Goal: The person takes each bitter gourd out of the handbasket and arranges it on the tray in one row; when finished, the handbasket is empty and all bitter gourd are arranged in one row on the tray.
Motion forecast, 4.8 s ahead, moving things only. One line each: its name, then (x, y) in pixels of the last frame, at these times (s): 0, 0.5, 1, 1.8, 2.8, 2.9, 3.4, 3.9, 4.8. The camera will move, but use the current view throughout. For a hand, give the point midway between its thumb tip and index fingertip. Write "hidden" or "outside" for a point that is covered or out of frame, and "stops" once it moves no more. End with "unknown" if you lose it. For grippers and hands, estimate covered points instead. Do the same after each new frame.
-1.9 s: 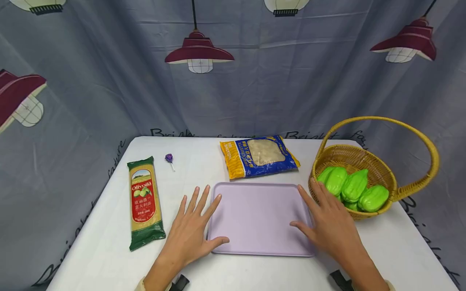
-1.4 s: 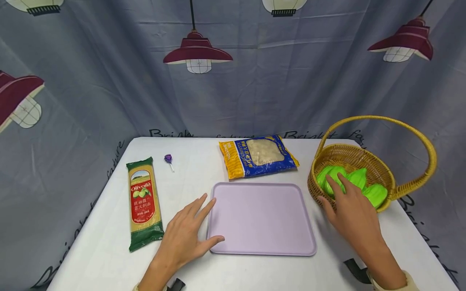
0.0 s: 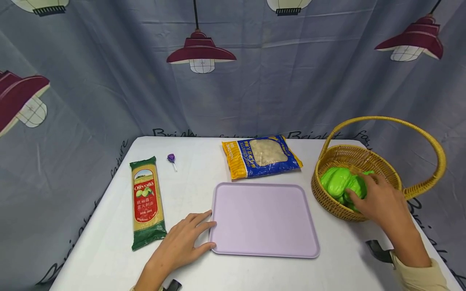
green bitter gourd: (357, 186) (356, 186) (356, 187) (356, 180) (314, 179) (309, 181) (279, 188) (253, 196) (228, 202)
right hand: (361, 184) (357, 184) (362, 184) (360, 180) (317, 183) (312, 184) (281, 192) (254, 199) (228, 204)

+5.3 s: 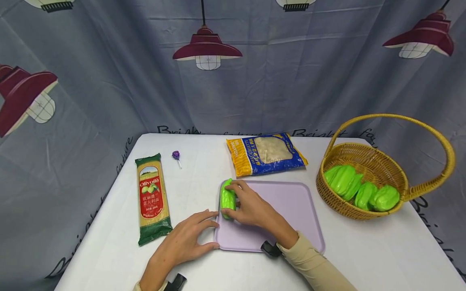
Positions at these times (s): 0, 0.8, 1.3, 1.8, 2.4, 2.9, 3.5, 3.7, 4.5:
right hand: (228, 200) (229, 199) (241, 197) (259, 191) (287, 187) (314, 178) (339, 174) (343, 175) (347, 177)

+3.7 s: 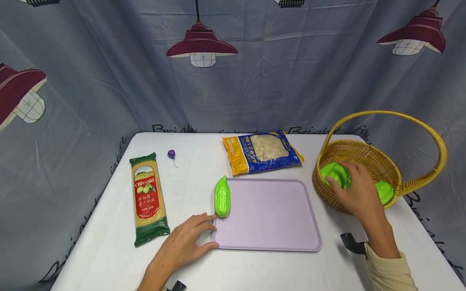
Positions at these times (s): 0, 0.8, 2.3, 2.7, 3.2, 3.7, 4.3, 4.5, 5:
green bitter gourd: (339, 175) (338, 175) (330, 169) (310, 173) (288, 179) (269, 188) (252, 193) (247, 194) (240, 195)
right hand: (339, 172) (343, 173) (334, 172) (313, 177) (291, 181) (273, 189) (254, 196) (249, 196) (242, 196)

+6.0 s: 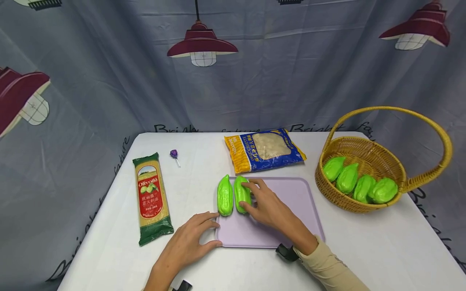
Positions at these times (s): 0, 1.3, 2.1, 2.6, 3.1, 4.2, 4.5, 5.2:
green bitter gourd: (384, 191) (384, 191) (384, 191) (384, 191) (378, 187) (369, 178) (363, 174) (338, 170)
right hand: (245, 194) (299, 172) (350, 170) (373, 172) (385, 176) (377, 178) (370, 176) (340, 173)

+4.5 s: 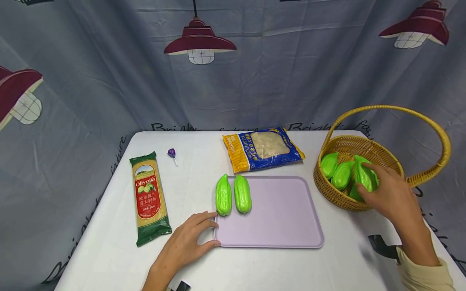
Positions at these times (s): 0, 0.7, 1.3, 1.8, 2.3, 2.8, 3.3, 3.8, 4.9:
green bitter gourd: (364, 175) (338, 171) (305, 176) (284, 182) (265, 190) (259, 191) (257, 193) stops
right hand: (368, 175) (339, 172) (306, 178) (285, 183) (267, 190) (260, 191) (258, 190) (258, 189) (272, 183)

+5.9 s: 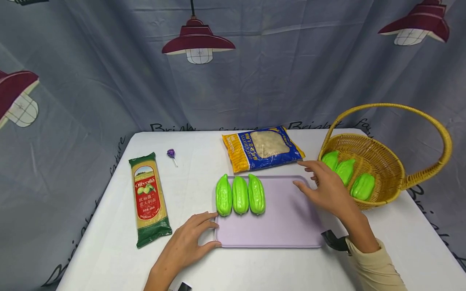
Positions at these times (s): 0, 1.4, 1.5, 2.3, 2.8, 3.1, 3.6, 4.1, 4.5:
green bitter gourd: (363, 187) (363, 187) (363, 187) (363, 185) (361, 184) (359, 184) (360, 184) (362, 175) (355, 170)
right hand: (302, 174) (354, 172) (357, 172) (369, 176) (367, 178) (365, 178) (365, 178) (366, 169) (359, 167)

